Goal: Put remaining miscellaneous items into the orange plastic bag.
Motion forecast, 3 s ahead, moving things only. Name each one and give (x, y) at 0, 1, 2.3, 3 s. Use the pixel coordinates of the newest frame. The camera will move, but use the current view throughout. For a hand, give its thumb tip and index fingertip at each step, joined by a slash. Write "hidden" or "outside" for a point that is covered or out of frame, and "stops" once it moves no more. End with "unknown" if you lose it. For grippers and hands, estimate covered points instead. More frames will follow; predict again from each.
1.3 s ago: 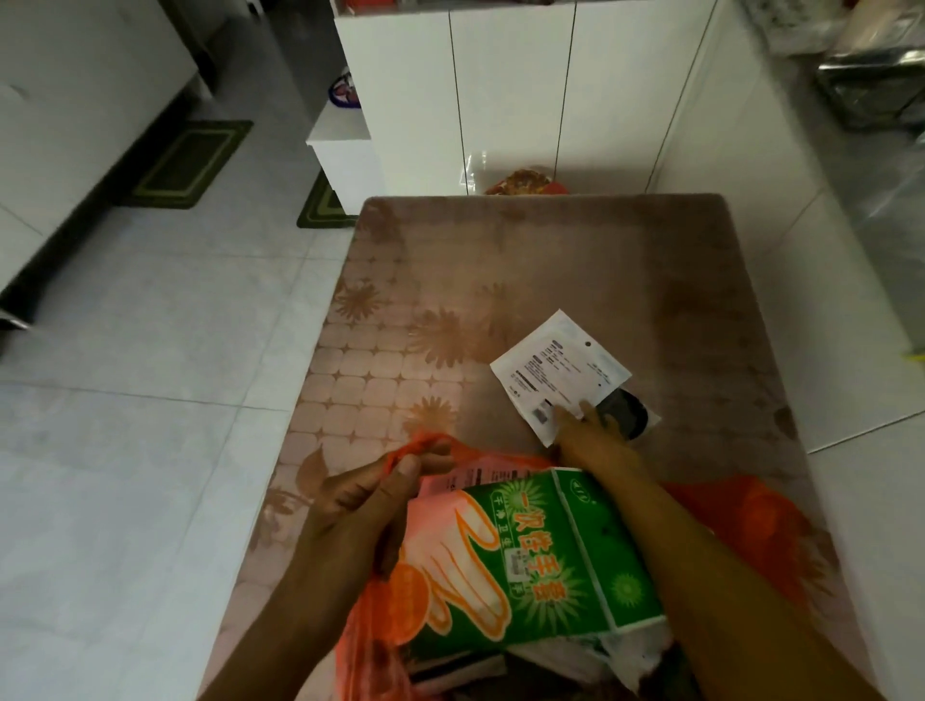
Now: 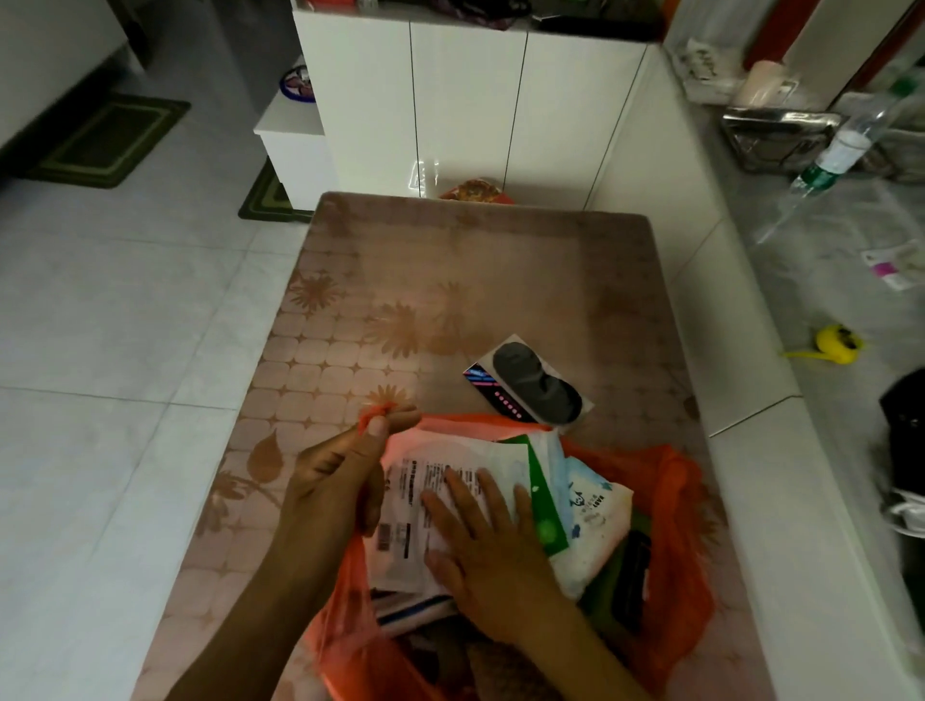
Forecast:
white printed packet: (451, 506) (487, 457) (487, 457) hidden
packaged black eye mask: (528, 386) (529, 375) (458, 511) (482, 409)
orange plastic bag: (513, 578) (515, 524) (506, 588) (523, 514)
left hand: (381, 422)/(423, 427) (397, 423)/(435, 417) (367, 411)/(398, 426) (245, 146)/(309, 192)
right hand: (432, 549)/(427, 501) (540, 413)/(551, 401) (703, 427)/(679, 447) outside/(860, 227)

